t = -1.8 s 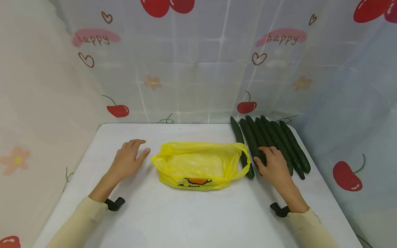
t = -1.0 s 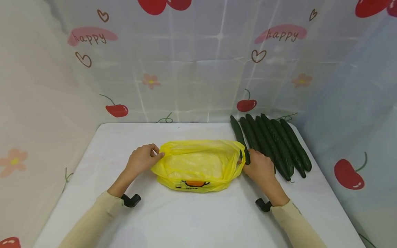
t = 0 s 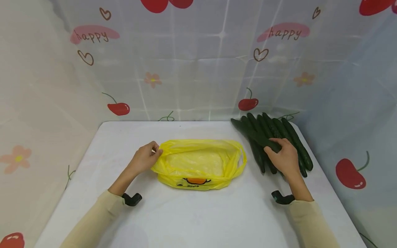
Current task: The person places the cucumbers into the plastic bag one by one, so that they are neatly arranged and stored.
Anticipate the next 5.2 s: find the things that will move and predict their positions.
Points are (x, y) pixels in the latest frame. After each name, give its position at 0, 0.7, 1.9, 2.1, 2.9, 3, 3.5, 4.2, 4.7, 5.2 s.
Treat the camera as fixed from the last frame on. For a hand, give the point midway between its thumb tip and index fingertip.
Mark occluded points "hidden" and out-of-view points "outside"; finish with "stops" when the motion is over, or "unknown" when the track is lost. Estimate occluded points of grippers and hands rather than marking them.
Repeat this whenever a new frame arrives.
yellow plastic bag: (197, 165) (198, 163) (198, 165) (198, 165) (198, 164) (198, 166) (196, 166) (200, 171) (204, 167) (205, 168)
dark green cucumber: (256, 136) (255, 135) (207, 155) (204, 155) (203, 154) (203, 154) (200, 158) (200, 161) (210, 156) (210, 159)
right hand: (270, 143) (276, 145) (228, 156) (224, 156) (223, 153) (222, 152) (223, 158) (227, 162) (234, 160) (248, 143)

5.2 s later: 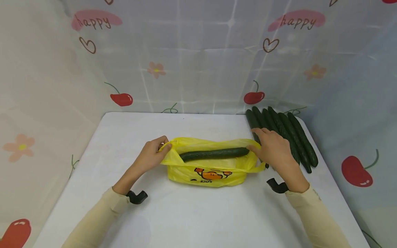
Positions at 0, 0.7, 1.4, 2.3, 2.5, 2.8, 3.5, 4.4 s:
dark green cucumber: (256, 131) (257, 135) (260, 131) (264, 127) (266, 126) (267, 124) (258, 133) (213, 156)
left hand: (172, 148) (172, 152) stops
right hand: (253, 139) (263, 142) (266, 138) (275, 131) (277, 130) (279, 129) (276, 139) (230, 155)

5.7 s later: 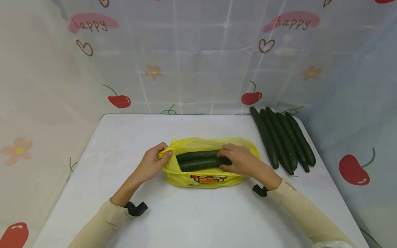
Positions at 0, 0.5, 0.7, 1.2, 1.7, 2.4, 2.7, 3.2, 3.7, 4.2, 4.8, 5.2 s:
dark green cucumber: (265, 136) (265, 136) (265, 136) (265, 136) (267, 133) (274, 128) (272, 126) (261, 134) (249, 152) (223, 155) (209, 156) (203, 156)
right hand: (221, 163) (240, 144) (260, 138) (271, 145) (275, 142) (287, 132) (288, 133) (282, 142) (275, 155) (248, 155) (227, 153) (222, 154)

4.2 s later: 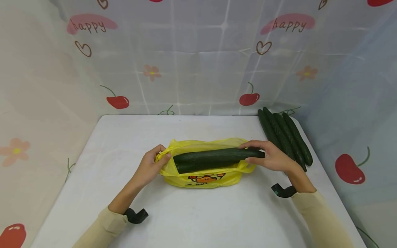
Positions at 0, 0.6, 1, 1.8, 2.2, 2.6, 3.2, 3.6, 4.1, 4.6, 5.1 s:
dark green cucumber: (221, 155) (207, 155) (201, 155) (206, 156) (210, 156) stops
dark green cucumber: (273, 139) (273, 139) (273, 139) (273, 139) (273, 139) (274, 141) (274, 141) (277, 136) (279, 133) (275, 134) (266, 139)
left hand: (171, 156) (171, 155) (172, 155) (172, 156) (172, 156) (173, 156) (173, 156) (176, 162) stops
right hand: (246, 155) (225, 153) (220, 154) (227, 152) (260, 140) (280, 148) (279, 150) (285, 144) (294, 141) (292, 146) (289, 152)

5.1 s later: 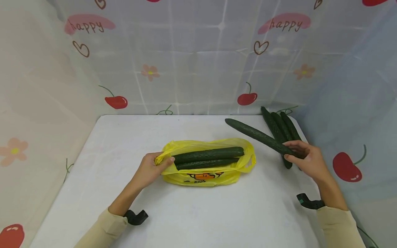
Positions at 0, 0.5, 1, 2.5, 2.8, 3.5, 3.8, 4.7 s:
dark green cucumber: (263, 138) (249, 150) (225, 158) (209, 170) (216, 169) stops
left hand: (172, 163) (171, 162) (172, 162) (171, 158) (170, 156) (167, 153) (169, 157) (162, 143)
right hand: (286, 150) (278, 158) (253, 159) (223, 172) (239, 168) (248, 152) (246, 151) (286, 145)

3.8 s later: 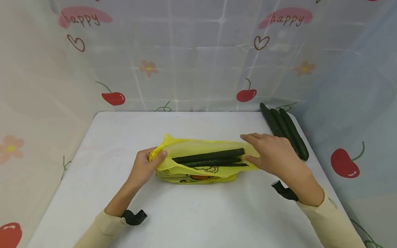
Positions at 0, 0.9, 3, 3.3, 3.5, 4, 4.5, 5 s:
dark green cucumber: (276, 130) (278, 133) (274, 129) (268, 127) (263, 131) (236, 151) (210, 154) (200, 156)
left hand: (168, 155) (161, 141) (171, 141) stops
right hand: (246, 149) (285, 142) (295, 137) (292, 136) (288, 140) (261, 153) (229, 153) (217, 154)

